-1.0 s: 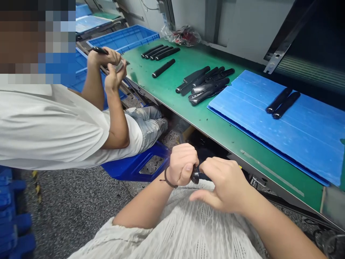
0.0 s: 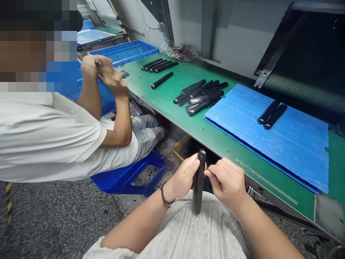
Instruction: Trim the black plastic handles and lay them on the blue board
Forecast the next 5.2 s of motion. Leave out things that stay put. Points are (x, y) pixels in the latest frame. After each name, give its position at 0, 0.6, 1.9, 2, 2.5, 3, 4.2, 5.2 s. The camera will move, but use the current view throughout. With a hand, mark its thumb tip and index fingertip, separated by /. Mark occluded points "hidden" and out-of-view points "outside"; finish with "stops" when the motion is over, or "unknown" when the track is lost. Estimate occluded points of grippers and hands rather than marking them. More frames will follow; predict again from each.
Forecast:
black plastic handle: (199, 181) (199, 193) (194, 164) (193, 163) (186, 157) (176, 139) hidden hidden
black plastic handle: (268, 112) (268, 112) (268, 112) (268, 112) (268, 112) (268, 112) (251, 126) (234, 173)
yellow utility knife: (221, 173) (239, 165) (224, 185) (224, 186) (224, 190) (236, 179) (274, 155) (252, 200)
left hand: (199, 157)/(202, 172) (203, 163)/(204, 183) (191, 125)/(199, 145) (189, 123)/(198, 142) (177, 128)/(187, 136) (176, 118)/(181, 125) (237, 126)/(256, 124) (225, 167)/(225, 170)
right hand: (207, 171)/(209, 174) (204, 173)/(221, 175) (184, 215)/(205, 197) (184, 216)/(204, 198) (190, 200)/(206, 204) (218, 175)/(204, 155) (247, 147)/(247, 144) (247, 185)/(246, 193)

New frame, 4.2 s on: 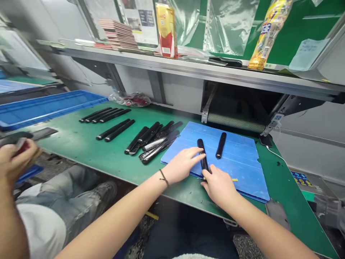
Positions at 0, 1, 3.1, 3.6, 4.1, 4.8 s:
black plastic handle: (203, 158) (187, 227) outside outside (165, 246) (162, 230)
yellow utility knife: (226, 179) (204, 257) (211, 204) (209, 208) (200, 228) (198, 238)
left hand: (192, 162)/(205, 156) (177, 224)/(180, 225) (174, 218)/(187, 212) (174, 214)/(186, 203) (170, 197)/(179, 186) (163, 185)/(171, 181)
right hand: (206, 180)/(205, 176) (198, 238)/(197, 251) (170, 255)/(192, 218) (169, 240)/(190, 223) outside/(182, 250) outside

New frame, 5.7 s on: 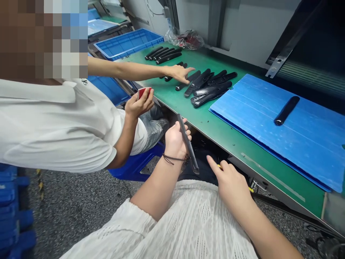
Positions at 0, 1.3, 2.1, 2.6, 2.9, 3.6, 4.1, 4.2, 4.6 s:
black plastic handle: (188, 144) (211, 182) (213, 183) (217, 190) (216, 189) (216, 177) (208, 160) (203, 158) (194, 153)
yellow utility knife: (234, 178) (242, 178) (248, 171) (261, 174) (270, 171) (250, 179) (237, 183) (234, 184) (231, 182)
left hand: (180, 121)/(187, 120) (214, 169)/(206, 177) (219, 157)/(222, 176) (228, 169)/(221, 185) (226, 163)/(224, 183) (220, 139)/(219, 163) (207, 125)/(208, 148) (200, 120)/(203, 141) (182, 123)/(190, 135)
right hand: (224, 173)/(211, 159) (203, 198)/(220, 192) (228, 170)/(231, 175) (229, 181)/(243, 183) (230, 176)/(240, 176) (212, 185)/(224, 184) (198, 199)/(216, 192) (193, 202)/(213, 193) (194, 190)/(211, 191)

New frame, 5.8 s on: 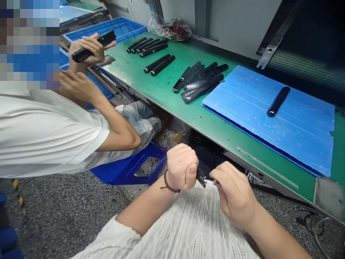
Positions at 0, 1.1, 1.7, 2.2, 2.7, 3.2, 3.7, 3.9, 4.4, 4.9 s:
black plastic handle: (199, 175) (205, 173) (205, 181) (205, 186) (205, 190) (213, 175) (215, 174) (214, 173) (208, 184) (211, 181)
yellow utility knife: (220, 183) (240, 178) (227, 189) (248, 165) (249, 165) (243, 175) (259, 178) (258, 174) (256, 166) (271, 161)
left hand: (196, 164)/(194, 172) (204, 162)/(199, 172) (204, 171)/(201, 179) unknown
right hand: (214, 181)/(207, 177) (202, 189)/(217, 191) (203, 198)/(216, 195) (216, 206)/(227, 187) (213, 202)/(231, 189) (214, 199)/(229, 185) (211, 188)/(232, 188) (212, 184)/(231, 186) (227, 180)/(241, 174) (222, 171)/(241, 174)

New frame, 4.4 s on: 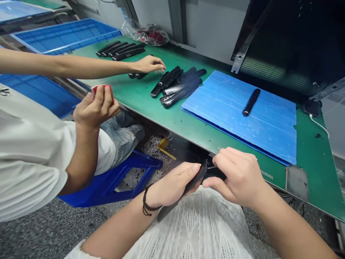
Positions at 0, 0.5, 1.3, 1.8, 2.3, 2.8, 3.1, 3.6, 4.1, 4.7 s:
black plastic handle: (186, 189) (189, 185) (179, 99) (173, 69) hidden hidden hidden hidden hidden hidden
black plastic handle: hidden hidden hidden hidden (253, 125) (177, 146) (165, 147) (145, 148) (187, 165) (192, 157)
yellow utility knife: (229, 164) (242, 157) (266, 110) (325, 65) (329, 100) (211, 197) (204, 175) (194, 152) (243, 120) (229, 144)
left hand: (201, 162)/(193, 189) (204, 160)/(195, 184) (198, 94)/(190, 113) (183, 62)/(179, 72) (255, 115)/(274, 129) (169, 131)/(186, 125) (155, 134)/(169, 127) (143, 136)/(157, 132) (184, 156)/(197, 145) (190, 146)/(202, 142)
right hand: (202, 182)/(219, 173) (198, 173)/(218, 173) (253, 107)/(254, 110) (306, 57)/(301, 59) (284, 104)/(302, 82) (200, 177)/(194, 179) (181, 192)/(173, 189) (183, 153)/(181, 135) (195, 144)/(216, 132) (188, 157)/(208, 153)

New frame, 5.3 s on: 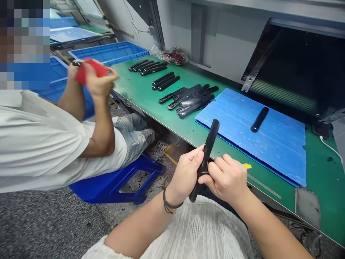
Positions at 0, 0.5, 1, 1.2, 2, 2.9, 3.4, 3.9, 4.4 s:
black plastic handle: (205, 160) (201, 154) (183, 147) (186, 148) (201, 193) (202, 191) (207, 195) (208, 192) (205, 180)
yellow utility knife: (233, 167) (228, 179) (216, 183) (203, 185) (224, 190) (235, 176) (249, 173) (247, 175) (233, 190)
left hand: (206, 149)/(214, 150) (201, 141)/(207, 141) (179, 135)/(186, 135) (182, 137)/(188, 137) (202, 180)/(198, 189) (208, 166)/(210, 182) (214, 170)/(210, 188) (216, 162)/(212, 181) (205, 144)/(206, 167)
right hand: (197, 178)/(214, 176) (187, 204)/(208, 191) (202, 180)/(200, 173) (191, 186)/(192, 182) (197, 222)/(212, 200) (222, 178)/(224, 178) (217, 178)/(230, 178) (208, 189)/(222, 184) (198, 204)/(212, 199)

